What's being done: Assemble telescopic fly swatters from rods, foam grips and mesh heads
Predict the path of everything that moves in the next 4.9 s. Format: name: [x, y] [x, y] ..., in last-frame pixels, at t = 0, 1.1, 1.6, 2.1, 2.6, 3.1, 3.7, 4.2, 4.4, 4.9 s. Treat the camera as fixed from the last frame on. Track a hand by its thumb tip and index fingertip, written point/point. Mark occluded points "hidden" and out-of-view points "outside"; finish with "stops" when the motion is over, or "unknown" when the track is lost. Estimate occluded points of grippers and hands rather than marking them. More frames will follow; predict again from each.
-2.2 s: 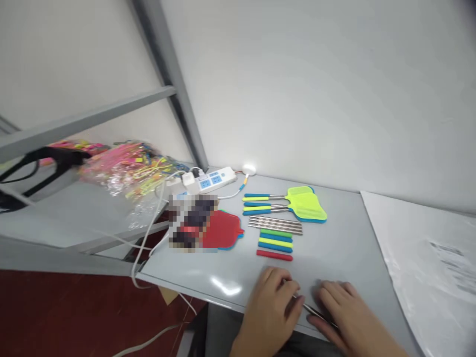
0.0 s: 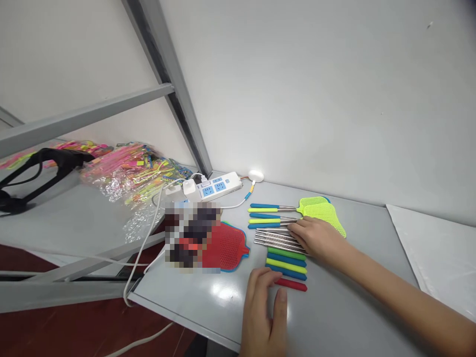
yellow mesh swatter head: [314, 201] [314, 201] [320, 199] [348, 197] outside outside outside hidden outside [453, 301]
yellow foam grip: [263, 209] [263, 209] [262, 208] [279, 203] [353, 233] outside outside outside [308, 334] [305, 318]
telescopic metal rod: [287, 209] [287, 209] [282, 207] [304, 201] [401, 243] hidden hidden outside outside outside
left hand: [279, 289]/[284, 279] [280, 288]/[283, 279] [276, 287]/[279, 279] [271, 284]/[276, 277] [287, 302]/[290, 293] outside outside outside [310, 346]/[311, 339] [299, 326]/[301, 320]
right hand: [292, 231]/[295, 237] [301, 222]/[296, 225] [286, 207]/[286, 208] [313, 203]/[306, 204] [412, 254]/[397, 246] outside outside outside outside outside/[417, 348]

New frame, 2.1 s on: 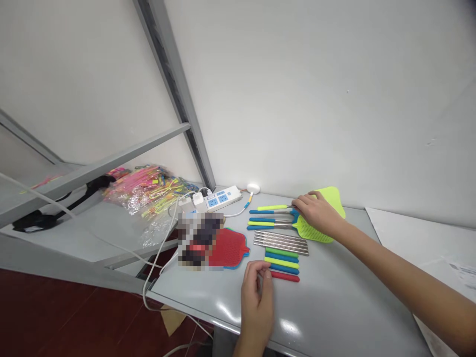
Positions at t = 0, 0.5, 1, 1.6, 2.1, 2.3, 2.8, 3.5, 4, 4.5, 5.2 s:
yellow mesh swatter head: [329, 201] [439, 242] outside outside hidden outside [420, 283] [406, 282] [405, 281] [358, 301] [310, 277]
yellow foam grip: [272, 208] [323, 223] [359, 341] outside [287, 338] [294, 300] [292, 292] [284, 279] stops
telescopic metal rod: [293, 206] [360, 229] hidden hidden outside [409, 334] [382, 344] [358, 320] [361, 318] [450, 278] [348, 238]
left hand: [267, 270]/[271, 267] [278, 279]/[281, 275] outside/[350, 349] outside outside [299, 318]/[301, 316] [291, 305]/[293, 301] [276, 285]/[279, 281] [279, 286]/[281, 274] [277, 297]/[268, 266] [276, 295]/[266, 262]
right hand: [299, 207]/[295, 209] [366, 235]/[358, 232] outside outside outside outside/[451, 339] [405, 333]/[385, 316] [373, 314]/[362, 300] [377, 316]/[365, 300] [403, 293]/[394, 283] [325, 256]/[323, 255]

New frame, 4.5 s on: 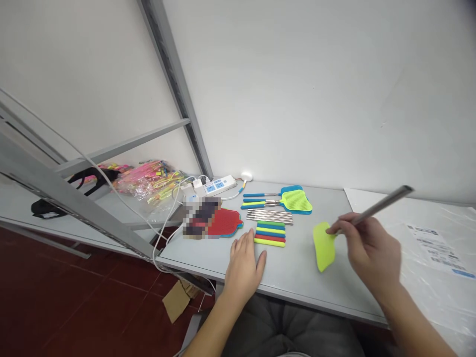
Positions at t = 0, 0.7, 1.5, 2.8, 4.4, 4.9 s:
yellow mesh swatter head: [324, 246] [286, 231] [300, 238] [381, 298] [389, 328] [312, 234]
telescopic metal rod: [374, 209] [311, 195] [326, 199] [279, 257] [295, 259] [250, 235]
left hand: [263, 252]/[256, 231] [263, 252]/[254, 227] [262, 252]/[254, 226] [260, 244]/[266, 232] [133, 281]/[128, 293] [226, 241]/[233, 226]
right hand: [344, 223]/[342, 220] [295, 208]/[294, 209] [307, 213]/[307, 212] [317, 276]/[312, 275] [329, 286]/[332, 284] [276, 244]/[279, 246]

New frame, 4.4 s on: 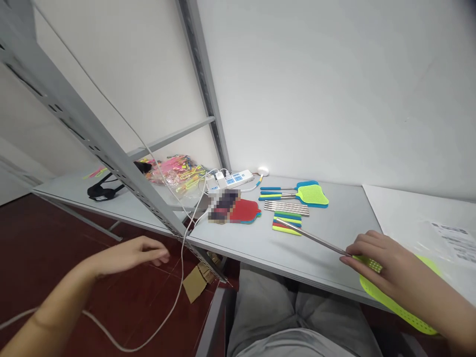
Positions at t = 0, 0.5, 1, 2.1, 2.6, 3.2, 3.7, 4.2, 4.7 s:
yellow mesh swatter head: [402, 295] [330, 216] [361, 213] [342, 212] [337, 224] [339, 223] [332, 209] [336, 223] [339, 212]
telescopic metal rod: [312, 238] [270, 216] [310, 204] [299, 197] [278, 193] [276, 190] [268, 188] [274, 186] [270, 187]
left hand: [176, 246]/[171, 255] [250, 219]/[256, 209] [313, 192]/[302, 194] [302, 199]/[293, 198] [308, 207]/[310, 207] [302, 203]/[305, 209] [301, 199]/[301, 201] [302, 200]/[302, 204] [302, 198]/[302, 200]
right hand: [345, 260]/[348, 260] [294, 226]/[297, 228] [324, 211]/[326, 217] [337, 208]/[356, 192] [337, 209]/[340, 209] [348, 229]/[339, 233] [362, 214]/[358, 202] [350, 230]/[340, 227] [355, 225]/[345, 201]

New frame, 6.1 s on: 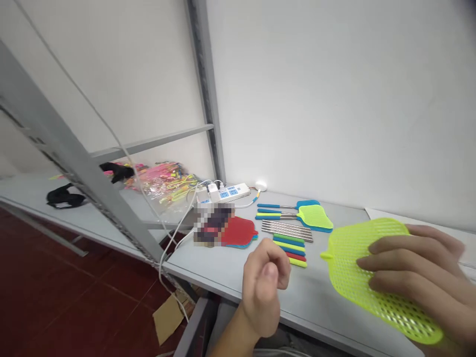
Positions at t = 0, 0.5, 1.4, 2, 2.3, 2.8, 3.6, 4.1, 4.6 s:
yellow mesh swatter head: [379, 276] [223, 245] [237, 229] [235, 231] [233, 232] [239, 228] stops
telescopic metal rod: hidden hidden [210, 249] [211, 249] [213, 249] [235, 248] [283, 209] [277, 215] [280, 218]
right hand: [374, 274]/[375, 292] [224, 226]/[216, 200] [237, 245]/[239, 214] [232, 247]/[235, 221] [231, 249]/[235, 220] [255, 257]/[247, 254] [294, 216]/[292, 220] [287, 217]/[284, 221] [289, 218]/[287, 224]

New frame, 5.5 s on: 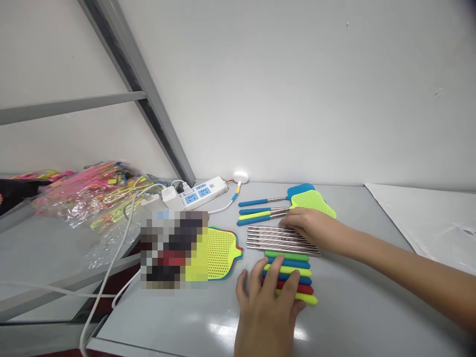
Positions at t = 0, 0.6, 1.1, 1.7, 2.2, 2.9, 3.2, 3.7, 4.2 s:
yellow fly swatter: [312, 203] [311, 198] [316, 189] outside outside outside [426, 264] [416, 293] [399, 306]
left hand: [290, 293]/[300, 276] [311, 300]/[297, 277] [311, 304]/[298, 278] [397, 335]/[383, 306] [379, 276]/[373, 267] [373, 333]/outside [310, 302]/[289, 325] [319, 307]/[304, 305] [312, 292]/[327, 286]
right hand: [292, 223]/[280, 230] [274, 210]/[276, 213] [278, 205]/[279, 209] [394, 325]/[403, 345] unknown

